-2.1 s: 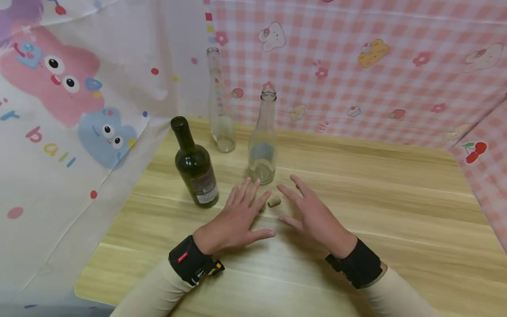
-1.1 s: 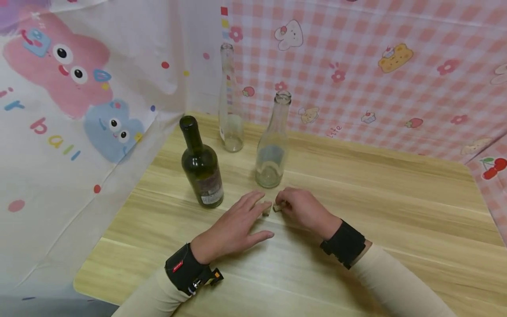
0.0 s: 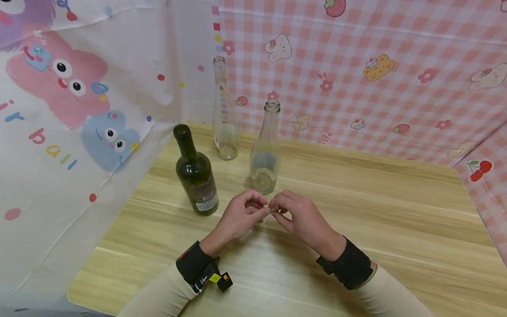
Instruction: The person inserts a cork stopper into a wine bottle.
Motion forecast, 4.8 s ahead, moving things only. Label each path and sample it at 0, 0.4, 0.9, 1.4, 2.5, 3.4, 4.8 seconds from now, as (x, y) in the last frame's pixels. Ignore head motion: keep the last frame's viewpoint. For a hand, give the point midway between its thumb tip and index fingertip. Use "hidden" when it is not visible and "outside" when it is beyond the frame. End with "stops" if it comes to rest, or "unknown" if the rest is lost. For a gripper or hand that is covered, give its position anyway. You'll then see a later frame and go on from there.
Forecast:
tan cork stopper: (272, 209) (270, 204) (273, 204) (273, 205) (275, 208) (280, 212) (287, 166)
left hand: (266, 204) (265, 201) (267, 202) (268, 206) (264, 170) (272, 124) (275, 132)
right hand: (268, 210) (272, 203) (279, 193) (274, 197) (279, 203) (283, 206) (289, 161)

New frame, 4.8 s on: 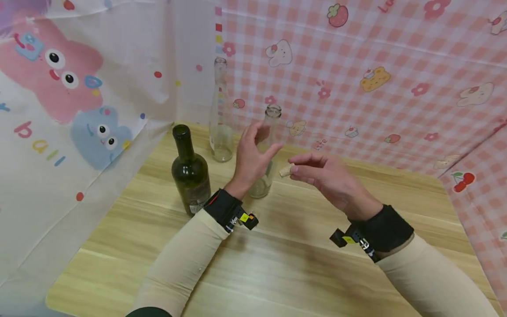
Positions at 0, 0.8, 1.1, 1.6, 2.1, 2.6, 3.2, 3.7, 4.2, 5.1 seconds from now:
tan cork stopper: (286, 171) (280, 116) (271, 106) (267, 105) (263, 108) (263, 108) (265, 107) stops
right hand: (288, 166) (282, 114) (277, 103) (274, 101) (268, 106) stops

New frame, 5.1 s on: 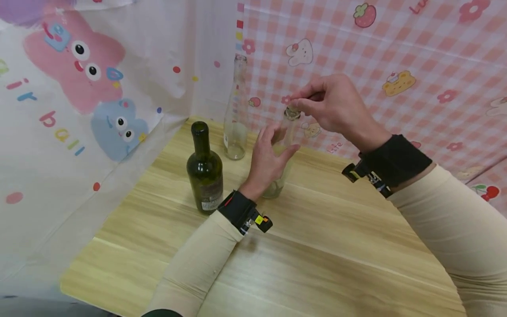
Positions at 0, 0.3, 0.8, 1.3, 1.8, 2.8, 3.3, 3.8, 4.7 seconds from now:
clear glass bottle: (281, 158) (281, 158) (282, 158) (291, 159) (305, 161) (321, 161) stops
tan cork stopper: (293, 108) (348, 113) stops
left hand: (289, 137) (289, 137) (290, 138) (300, 141) (314, 143) (326, 144) (275, 176) (257, 194) (253, 197)
right hand: (288, 107) (302, 103) (328, 150) (322, 179) (322, 188) (328, 194) (307, 198) (286, 208) (263, 208)

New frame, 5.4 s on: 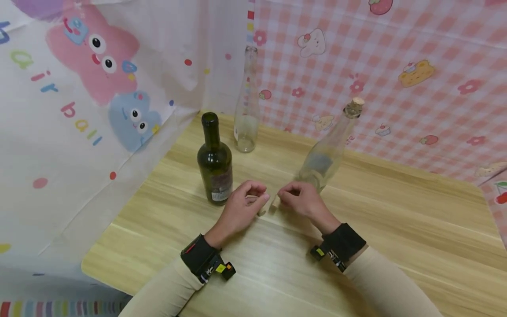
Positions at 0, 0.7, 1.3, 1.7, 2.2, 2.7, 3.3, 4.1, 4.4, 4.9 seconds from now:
dark green wine bottle: (215, 163) (215, 163) (215, 163) (215, 163) (215, 163) (215, 163) (216, 163) (230, 163) (240, 163) (253, 162)
tan cork stopper: (276, 203) (282, 198) (281, 197) (278, 200) (279, 199) (281, 200) (283, 203) (287, 204) (292, 205) (296, 205)
left hand: (265, 190) (277, 198) (276, 197) (276, 198) (276, 198) (220, 159) (217, 136) (231, 135) (244, 134) (258, 132)
right hand: (277, 193) (281, 189) (287, 190) (282, 195) (283, 195) (284, 196) (286, 198) (291, 200) (295, 200) (300, 200)

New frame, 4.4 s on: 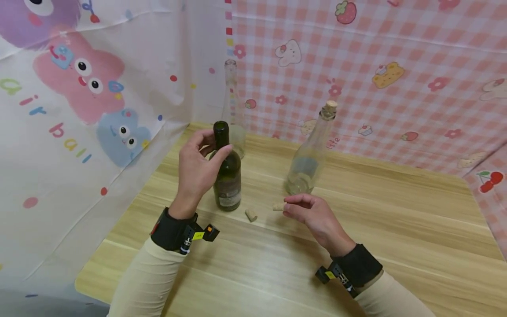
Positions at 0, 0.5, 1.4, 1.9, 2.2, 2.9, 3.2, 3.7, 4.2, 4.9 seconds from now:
dark green wine bottle: (227, 170) (239, 168) (259, 168) (270, 168) stops
tan cork stopper: (279, 207) (283, 207) (285, 208) (286, 207) (289, 200) (293, 167) (291, 152) (292, 126) (280, 116) (277, 118)
tan cork stopper: (250, 215) (250, 215) (254, 215) (262, 215) stops
left hand: (227, 142) (240, 139) (264, 139) (274, 139) stops
right hand: (283, 203) (287, 202) (290, 203) (290, 202) (291, 195) (291, 162) (291, 147) (289, 120) (278, 110) (270, 113)

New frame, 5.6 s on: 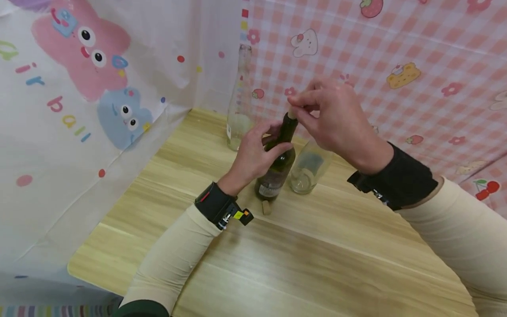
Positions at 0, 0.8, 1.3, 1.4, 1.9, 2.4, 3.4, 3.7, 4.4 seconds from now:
left hand: (286, 136) (287, 136) (286, 136) (286, 137) (284, 136) (264, 152) (253, 180) (252, 183) (251, 187)
right hand: (288, 108) (288, 109) (288, 107) (288, 107) (294, 106) (306, 129) (285, 182) (275, 194) (262, 208)

